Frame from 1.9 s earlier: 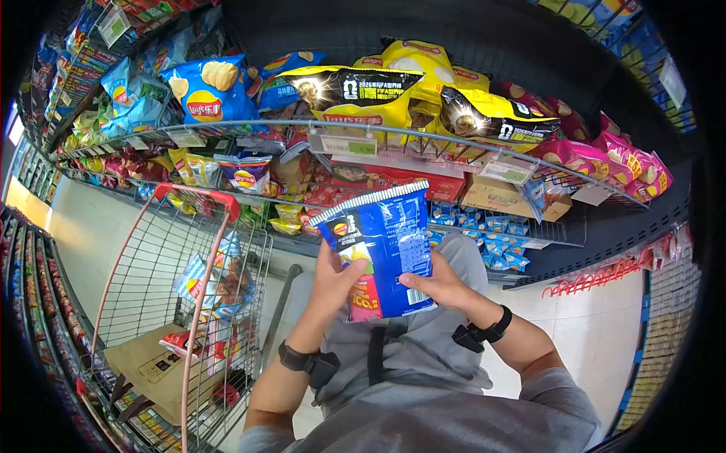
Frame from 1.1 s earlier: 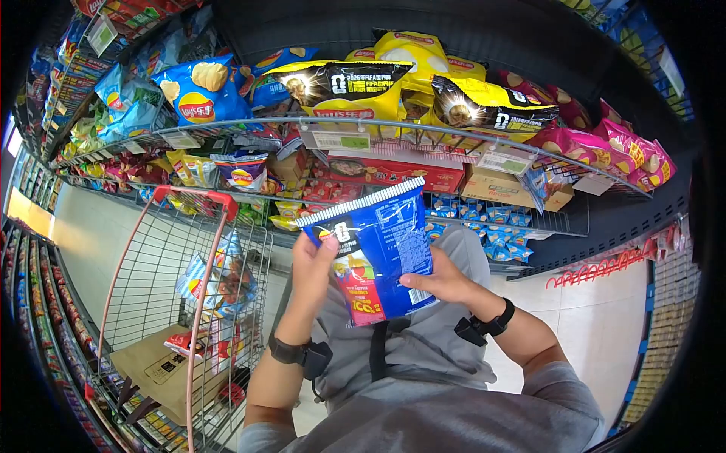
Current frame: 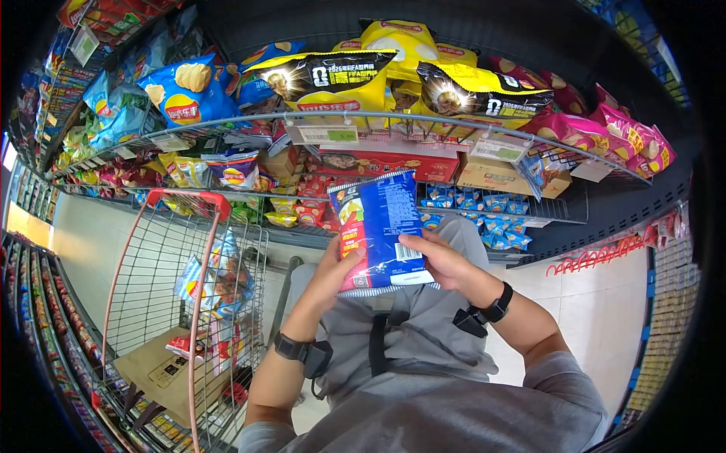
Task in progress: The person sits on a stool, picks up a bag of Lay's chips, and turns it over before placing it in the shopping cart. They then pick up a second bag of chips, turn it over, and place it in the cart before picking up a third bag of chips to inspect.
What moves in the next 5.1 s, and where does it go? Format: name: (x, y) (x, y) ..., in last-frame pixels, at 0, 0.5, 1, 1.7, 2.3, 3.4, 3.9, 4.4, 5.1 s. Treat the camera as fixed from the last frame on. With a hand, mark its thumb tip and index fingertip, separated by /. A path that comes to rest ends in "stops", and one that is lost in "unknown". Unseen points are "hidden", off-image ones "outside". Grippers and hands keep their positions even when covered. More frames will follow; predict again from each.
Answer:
purple Lay's garlic butter chip bag: (379, 234) (369, 224) (257, 273) (202, 320) (193, 318) stops
purple Lay's garlic butter chip bag: (234, 171) (234, 171) (234, 171) (234, 171) (232, 168) (378, 285) (392, 267) (386, 244) (376, 245)
left hand: (363, 248)/(355, 234) (363, 287)/(338, 241) (216, 336)/(186, 322) (154, 368)/(128, 367) (265, 339)/(265, 334) (371, 289)/(343, 245) (380, 249)/(367, 234) (372, 250)/(362, 226) (360, 248)/(355, 233)
right hand: (402, 238)/(390, 235) (372, 276)/(373, 230) (234, 306)/(218, 265) (191, 317)/(177, 300) (246, 164)/(254, 144) (427, 255)/(425, 257) (416, 286)/(412, 238) (410, 237)/(402, 224) (399, 256)/(394, 241)

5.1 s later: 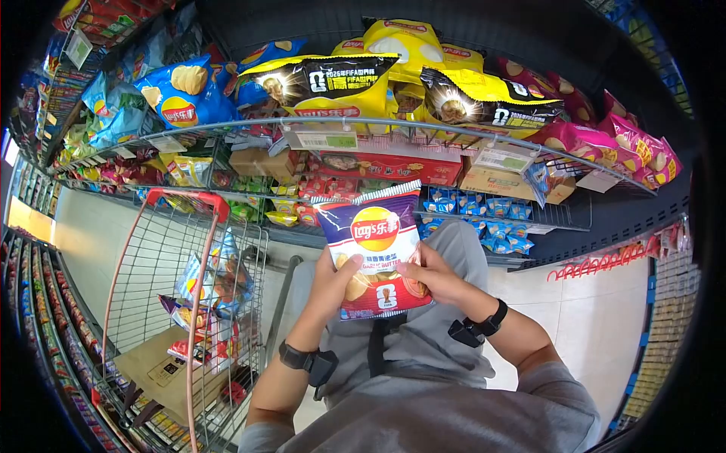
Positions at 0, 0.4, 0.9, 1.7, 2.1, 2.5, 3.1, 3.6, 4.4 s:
purple Lay's garlic butter chip bag: (375, 251) (386, 242) (365, 235) (375, 257) (384, 247) stops
left hand: (359, 256)/(354, 240) (350, 253)/(334, 231) (377, 277)/(341, 234) (346, 261)/(344, 245) (363, 274)/(353, 247) (357, 263)/(354, 248) stops
right hand: (398, 265)/(393, 248) (404, 260)/(404, 244) (383, 308)/(389, 249) (394, 277)/(390, 239) (409, 250)/(396, 239) (402, 259)/(393, 244) (402, 260)/(392, 244) (409, 249)/(394, 246) (409, 247)/(393, 244)

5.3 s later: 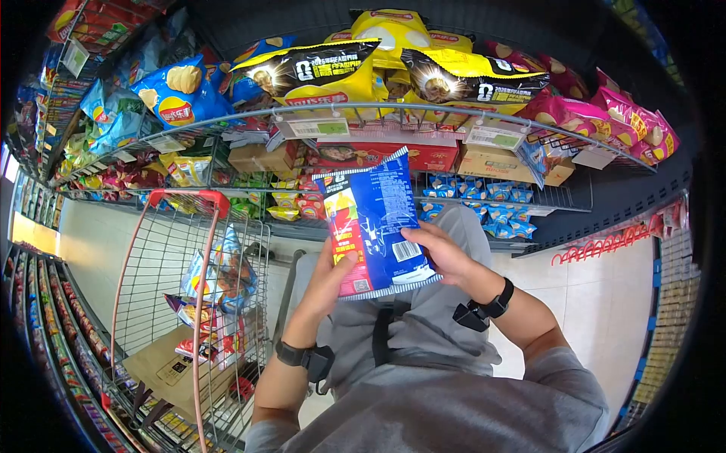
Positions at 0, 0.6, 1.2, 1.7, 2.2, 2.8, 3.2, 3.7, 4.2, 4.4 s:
purple Lay's garlic butter chip bag: (372, 226) (299, 214) (298, 170) (241, 156) (232, 164) stops
light blue striped Lay's chip bag: (206, 276) (206, 276) (206, 276) (206, 276) (206, 276) (206, 276) (202, 292) (125, 267) (375, 276) (390, 256)
left hand: (356, 253)/(347, 231) (291, 232)/(276, 215) (249, 204)/(240, 173) (202, 173)/(202, 161) (195, 175)/(194, 163) (191, 267)/(187, 251) (191, 277)/(187, 269) (105, 268)/(98, 270) (375, 231)/(368, 225) (398, 201)/(396, 191)
right hand: (403, 229)/(390, 226) (313, 231)/(308, 198) (306, 178)/(307, 157) (243, 161)/(249, 147) (244, 175)/(245, 161) (275, 214)/(269, 211) (319, 227)/(310, 222) (344, 255)/(332, 244) (410, 302)/(381, 252) (404, 283)/(399, 242)

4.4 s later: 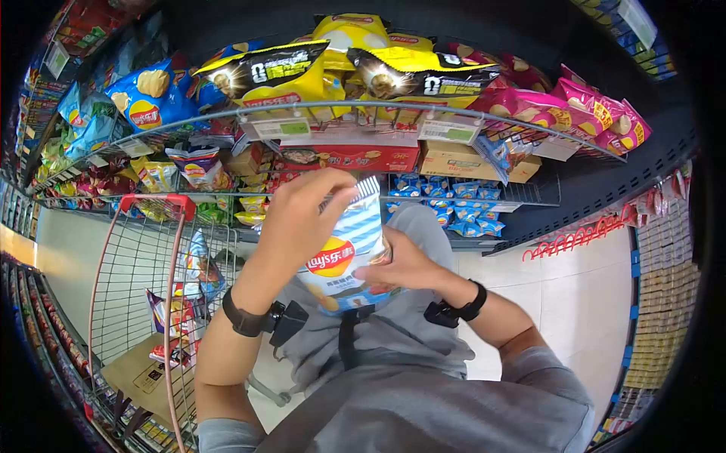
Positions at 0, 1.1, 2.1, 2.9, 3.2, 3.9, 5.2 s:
light blue striped Lay's chip bag: (346, 251) (337, 248) (329, 215) (338, 245) (341, 238) (338, 234) (418, 220)
left hand: (347, 195)/(345, 184) (325, 268)/(318, 251) (335, 277)/(309, 242) (327, 274)/(319, 247) (330, 272)/(317, 239) (317, 238)/(315, 229) (418, 244)/(398, 213)
right hand: (360, 277)/(355, 238) (354, 263)/(355, 249) (337, 268)/(348, 219) (357, 265)/(353, 233) (353, 250)/(354, 225) (355, 239)/(349, 230) (454, 242)/(465, 205)

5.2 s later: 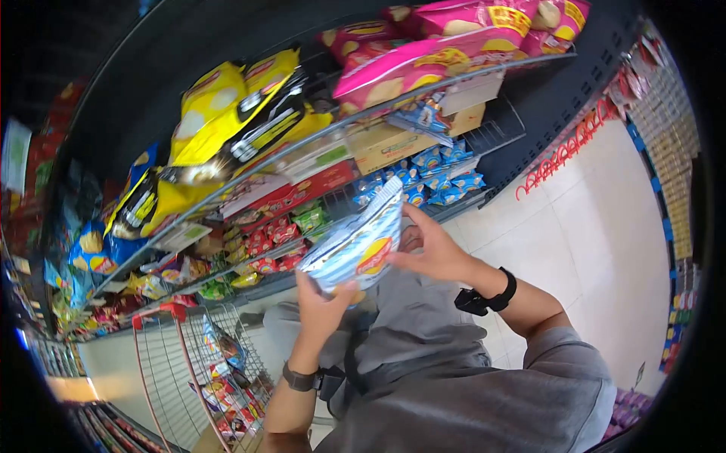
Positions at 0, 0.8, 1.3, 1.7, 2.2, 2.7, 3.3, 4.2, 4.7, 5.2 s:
purple Lay's garlic butter chip bag: (221, 396) (221, 396) (221, 396) (221, 396) (221, 396) (223, 391) (166, 412) (321, 268) (322, 283) (310, 289)
light blue striped Lay's chip bag: (357, 243) (494, 128) (490, 129) (481, 133) stops
left hand: (353, 280)/(324, 255) (494, 140)/(483, 125) (468, 166)/(466, 137) (251, 312)/(252, 299) (171, 411)/(170, 401) (198, 399)/(192, 393) (155, 418)/(156, 419) (265, 327)/(233, 278) (295, 316)/(274, 288) unknown
right hand: (392, 261)/(392, 211) (520, 142)/(530, 116) (500, 163)/(508, 135) (318, 288)/(304, 282) (170, 412)/(169, 410) (173, 400)/(177, 399) (173, 407)/(153, 386) (330, 308)/(323, 289) (319, 281)/(321, 270) (291, 278)/(288, 277)

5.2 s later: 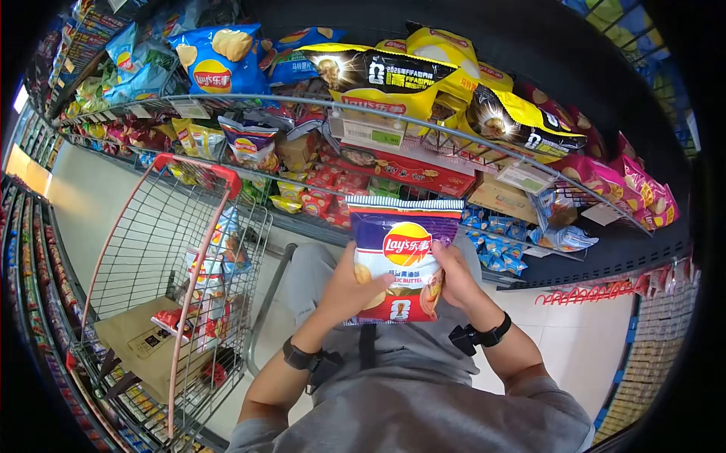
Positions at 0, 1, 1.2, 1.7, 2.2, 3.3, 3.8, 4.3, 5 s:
purple Lay's garlic butter chip bag: (400, 259) (400, 246) (398, 247) (409, 229) (358, 224) (390, 261) (394, 260) (387, 247) (390, 242)
right hand: (433, 242)/(416, 239) (426, 261)/(415, 250) (427, 259)/(415, 249) (419, 254)/(424, 233) (390, 303)/(392, 247) (414, 277)/(415, 246) (422, 257)/(418, 243) (415, 259)/(405, 248) (419, 254)/(408, 244)

